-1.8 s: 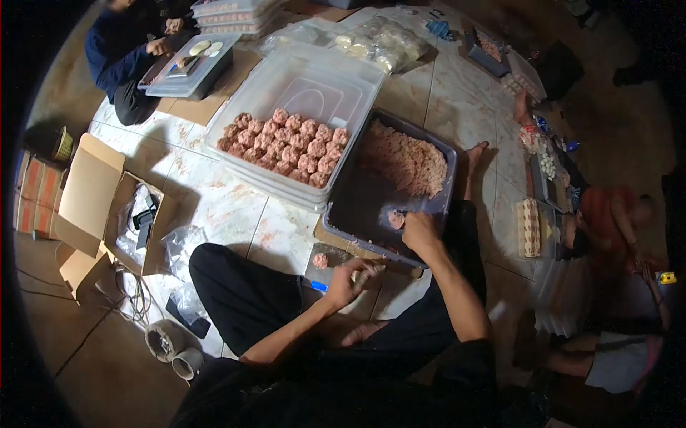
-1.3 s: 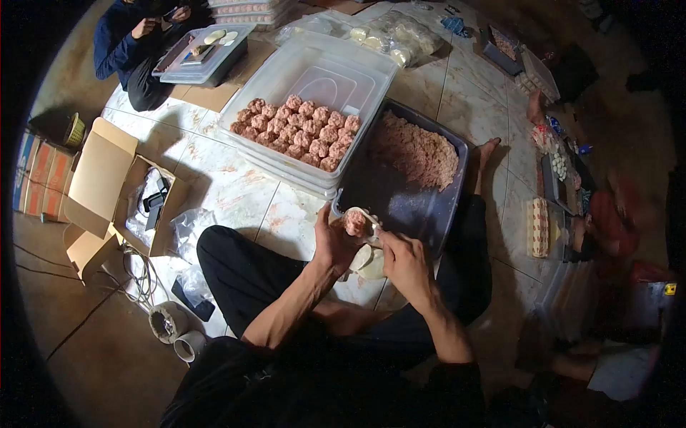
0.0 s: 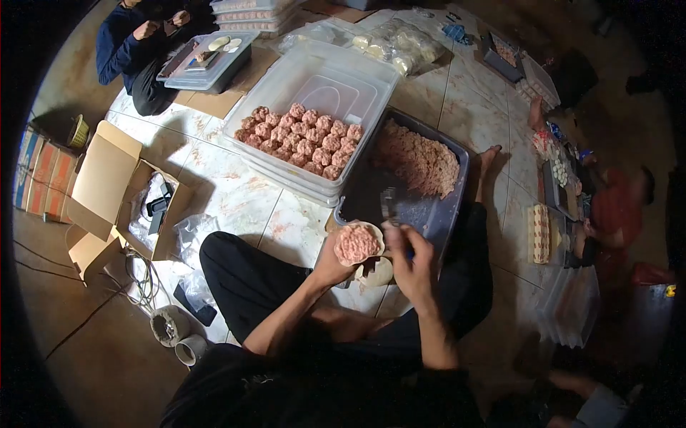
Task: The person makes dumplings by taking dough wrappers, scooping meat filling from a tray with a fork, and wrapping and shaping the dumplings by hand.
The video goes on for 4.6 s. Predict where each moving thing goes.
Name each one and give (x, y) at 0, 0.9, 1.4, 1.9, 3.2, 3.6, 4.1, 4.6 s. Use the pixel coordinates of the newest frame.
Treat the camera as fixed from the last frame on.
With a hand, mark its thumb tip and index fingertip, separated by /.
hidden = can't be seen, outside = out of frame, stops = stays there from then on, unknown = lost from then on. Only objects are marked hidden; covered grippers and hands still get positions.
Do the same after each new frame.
metal fork with blue handle: (391, 214) (396, 258) (386, 271) (410, 253) (405, 227) (407, 225) (400, 214) (400, 228)
pink meat dumpling: (328, 252) (328, 252) (328, 252) (328, 252) (328, 252) (328, 252) (328, 252) (342, 246)
dumpling of dough wrapper and meat: (357, 243) (361, 241) (355, 245) (347, 238) (355, 238) (354, 236) (286, 237) (290, 249)
left hand: (369, 249)/(363, 233) (381, 260)/(369, 224) (391, 268)/(369, 249) (370, 247)/(351, 236) (371, 252)/(365, 235) (365, 247)/(356, 240) (320, 235)/(306, 241) (315, 246)/(302, 244)
right hand: (396, 231)/(395, 230) (407, 273)/(405, 265) (386, 279)/(384, 276) (416, 267)/(418, 266) (412, 250)/(413, 252) (423, 239)/(424, 241) (409, 222)/(410, 221) (317, 262)/(322, 248)

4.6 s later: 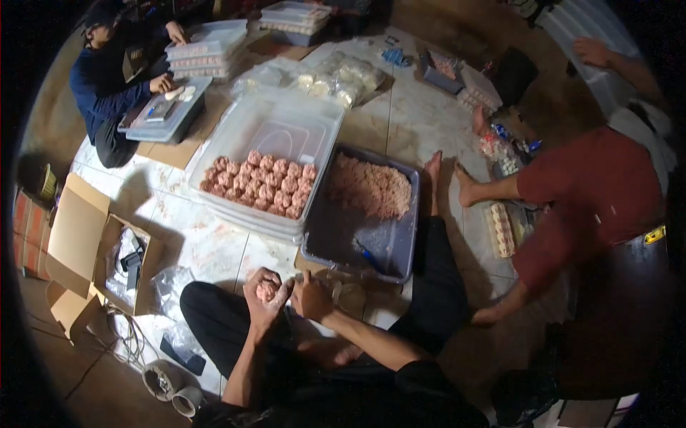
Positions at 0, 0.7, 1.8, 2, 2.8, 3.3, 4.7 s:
metal fork with blue handle: (366, 253) (366, 253) (366, 253) (366, 253) (366, 253) (366, 253) (379, 216)
pink meat dumpling: (309, 278) (330, 261) (241, 156) stops
dumpling of dough wrapper and meat: (267, 289) (299, 284) hidden hidden (230, 151) stops
left hand: (289, 282)/(277, 282) (315, 300)/(302, 268) (266, 264)/(271, 271) (264, 266)/(269, 272) (269, 267)/(274, 274) (294, 271)/(291, 272) (304, 283)/(313, 279)
right hand: (293, 298)/(295, 284) (336, 271)/(327, 251) (305, 304)/(297, 283) (305, 299)/(298, 294) (221, 140)/(227, 142) (364, 209)/(367, 208) (380, 223)/(378, 222)

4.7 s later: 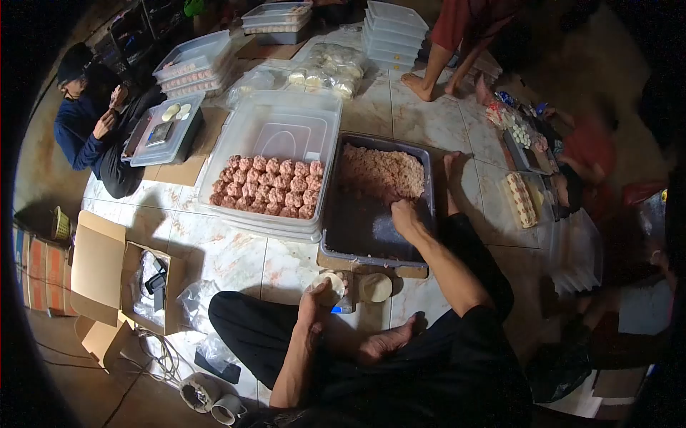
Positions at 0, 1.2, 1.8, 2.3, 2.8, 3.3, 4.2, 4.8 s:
metal fork with blue handle: (394, 201) (376, 274) (343, 274) (365, 217) (350, 245) (355, 277) (400, 245) (385, 270)
dumpling of dough wrapper and meat: (329, 287) (350, 259) (322, 269) (308, 275) (312, 269) (333, 272) (333, 263) (342, 261)
left hand: (327, 280)/(335, 275) (365, 257)/(361, 243) (281, 262)/(324, 259) (281, 264)/(309, 257) (279, 265)/(313, 258) (294, 258)/(337, 259) (355, 266)/(345, 253) (382, 278)/(356, 256)
right hand: (396, 208)/(395, 208) (383, 272)/(375, 260) (354, 283)/(351, 278) (374, 222)/(373, 217) (362, 251)/(364, 250) (364, 285)/(361, 281) (404, 255)/(403, 248) (396, 282)/(392, 276)

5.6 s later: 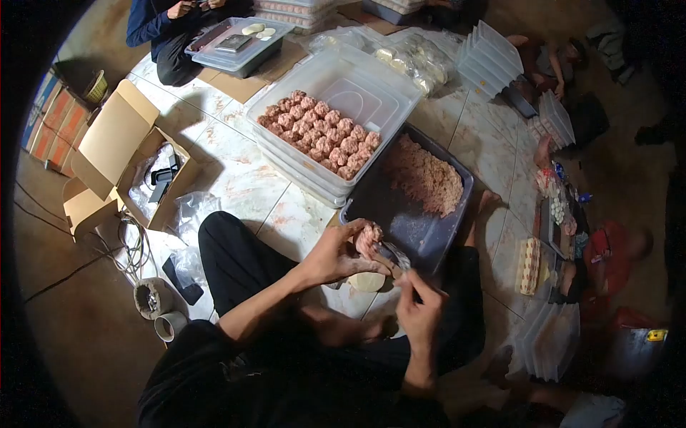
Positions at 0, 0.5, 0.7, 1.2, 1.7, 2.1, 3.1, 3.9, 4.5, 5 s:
metal fork with blue handle: (402, 262) (380, 289) (407, 269) (442, 236) (377, 247) (447, 174) (415, 249) (406, 259) (369, 272) (394, 238)
dumpling of dough wrapper and meat: (367, 239) (358, 247) (344, 240) (359, 239) (352, 239) (355, 247) (358, 244) (334, 238) (334, 259) hidden
left hand: (384, 268)/(373, 240) (383, 276)/(364, 251) (370, 256)/(355, 234) (375, 255)/(363, 245) (350, 240)/(348, 233) (379, 262)/(364, 254) (378, 262)/(370, 248) (354, 251)/(342, 246) (335, 264)/(334, 250) (349, 229)/(371, 247)
right hand: (404, 278)/(405, 268) (374, 289)/(374, 283) (414, 282)/(417, 277) (447, 250)/(446, 249) (386, 251)/(389, 247) (446, 184)/(449, 180) (431, 265)/(433, 262) (394, 263)/(404, 266) (371, 282)/(375, 283) (398, 252)/(400, 251)

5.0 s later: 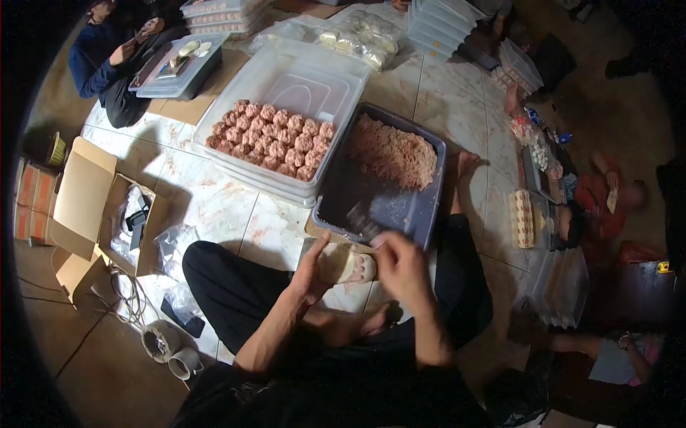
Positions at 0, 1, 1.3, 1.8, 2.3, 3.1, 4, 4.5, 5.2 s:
metal fork with blue handle: (370, 230) (364, 241) (396, 183) (367, 194) (341, 255) (322, 237) (383, 239) (368, 255) (367, 260)
dumpling of dough wrapper and meat: (339, 262) (337, 226) (296, 225) (297, 231) (316, 239) (298, 244) (337, 262) (338, 251) (331, 250)
left hand: (322, 230)/(351, 242) (342, 218)/(348, 213) (307, 215)/(307, 217) (279, 215)/(305, 212) (279, 221)/(323, 220) (267, 222)/(305, 229) (303, 222)/(336, 245) (351, 260)/(347, 234) (353, 259)/(341, 241)
right hand: (376, 245)/(379, 242) (368, 244)/(366, 234) (405, 190)/(405, 187) (371, 200)/(371, 189) (351, 259)/(353, 257) (332, 240)/(334, 238) (360, 248)/(367, 253) (364, 255)/(362, 253) (366, 269)/(367, 267)

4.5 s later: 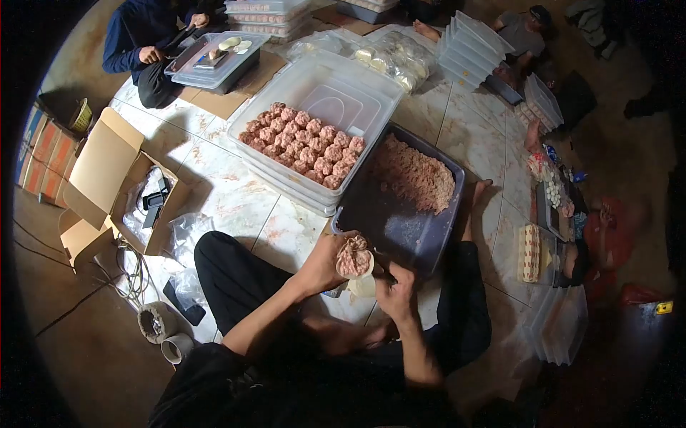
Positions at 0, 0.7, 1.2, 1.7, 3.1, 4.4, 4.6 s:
metal fork with blue handle: (382, 267) (382, 270) (400, 257) (371, 263) hidden (356, 272) (372, 264)
dumpling of dough wrapper and meat: (354, 259) (349, 256) (336, 238) (350, 251) (259, 229) (338, 256) (339, 254)
left hand: (365, 270)/(364, 244) (368, 268)/(360, 249) (371, 258)/(349, 242) (351, 264)/(347, 253) (299, 225)/(283, 233) (348, 258)/(344, 250) (345, 259)/(342, 248)
right hand: (378, 267)/(376, 264) (379, 279)/(380, 277) (404, 272)/(402, 266) (382, 275)/(388, 273) (349, 287)/(365, 272) (370, 280)/(372, 277) (375, 273)/(378, 272)

